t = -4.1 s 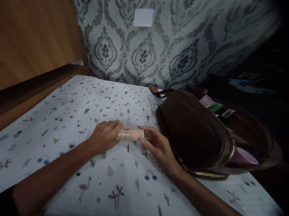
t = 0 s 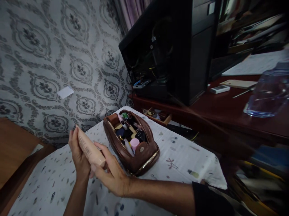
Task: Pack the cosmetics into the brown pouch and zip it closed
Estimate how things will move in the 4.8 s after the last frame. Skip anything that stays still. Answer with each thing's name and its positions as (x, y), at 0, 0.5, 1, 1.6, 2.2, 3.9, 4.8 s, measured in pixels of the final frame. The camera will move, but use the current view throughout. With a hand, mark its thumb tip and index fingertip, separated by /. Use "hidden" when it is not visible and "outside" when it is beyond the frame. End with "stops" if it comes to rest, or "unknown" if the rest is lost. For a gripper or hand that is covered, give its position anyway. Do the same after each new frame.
peach cosmetic tube: (89, 148) (95, 148) (84, 163) (84, 151) (114, 123) hidden (122, 136)
left hand: (88, 141)/(77, 128) (99, 140)/(98, 139) (72, 143)/(77, 142) (71, 134)/(84, 126) (105, 111)/(110, 113) unknown
right hand: (90, 168)/(91, 144) (93, 167)/(96, 143) (88, 187)/(88, 161) (84, 169)/(87, 151) (118, 135)/(117, 125) (126, 141)/(119, 132) (129, 113)/(127, 109)

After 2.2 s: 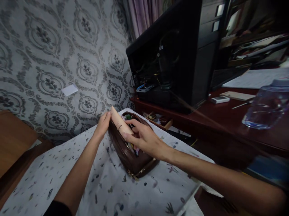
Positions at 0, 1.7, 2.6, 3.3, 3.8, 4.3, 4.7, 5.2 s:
peach cosmetic tube: (121, 123) hidden (127, 137) stops
right hand: (123, 135)/(122, 125) (129, 141)/(122, 132) (133, 115)/(131, 111) (133, 116)/(129, 116) (132, 118)/(126, 115) (128, 118)/(123, 118) (122, 118)/(120, 118) (120, 117)/(122, 123)

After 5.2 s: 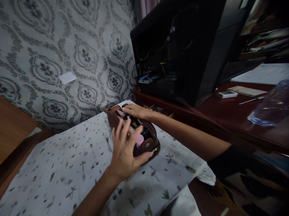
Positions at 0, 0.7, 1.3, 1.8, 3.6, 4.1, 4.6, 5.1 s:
left hand: (145, 147)/(140, 126) (146, 140)/(146, 130) (134, 138)/(134, 127) (110, 106)/(113, 110) unknown
right hand: (121, 109)/(123, 114) (120, 118)/(118, 110) (123, 119)/(117, 114) (117, 121)/(117, 113) (123, 121)/(119, 119) (131, 118)/(124, 115) (135, 125)/(134, 111) (134, 128)/(133, 114)

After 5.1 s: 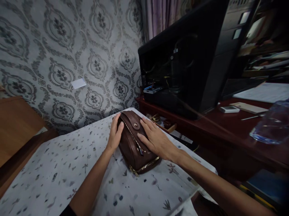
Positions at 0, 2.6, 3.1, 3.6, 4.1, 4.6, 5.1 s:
left hand: (122, 122)/(121, 114) (118, 110)/(117, 111) (128, 109)/(126, 109) (125, 106)/(123, 105) (126, 105)/(125, 107) (119, 111)/(117, 113) (117, 109)/(117, 112)
right hand: (138, 134)/(138, 121) (127, 141)/(135, 121) (129, 142)/(134, 122) (128, 145)/(134, 124) (127, 144)/(133, 124) (127, 144)/(132, 122) (127, 145)/(131, 124)

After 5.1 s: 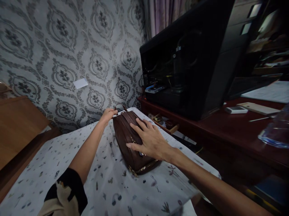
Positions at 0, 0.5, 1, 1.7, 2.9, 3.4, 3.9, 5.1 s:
left hand: (118, 109)/(117, 112) (128, 108)/(124, 110) (128, 107)/(126, 110) (129, 109)/(126, 112) (130, 121)/(138, 123) (123, 118)/(132, 116) (125, 117)/(135, 116) (133, 118)/(136, 120)
right hand: (126, 145)/(131, 124) (129, 146)/(131, 126) (129, 146)/(130, 126) (137, 130)/(135, 120) (145, 125)/(139, 115) (143, 124)/(136, 119) (141, 122)/(137, 121) (139, 126)/(134, 121)

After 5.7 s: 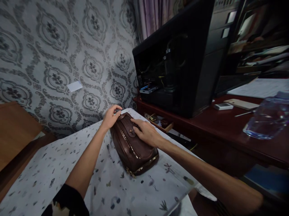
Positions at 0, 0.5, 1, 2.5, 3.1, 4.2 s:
left hand: (122, 112)/(123, 110) (125, 114)/(125, 115) (123, 106)/(124, 114) unknown
right hand: (134, 127)/(130, 120) (127, 128)/(128, 119) (127, 129)/(128, 118) (128, 131)/(128, 122) (133, 132)/(132, 125) (130, 143)/(132, 127)

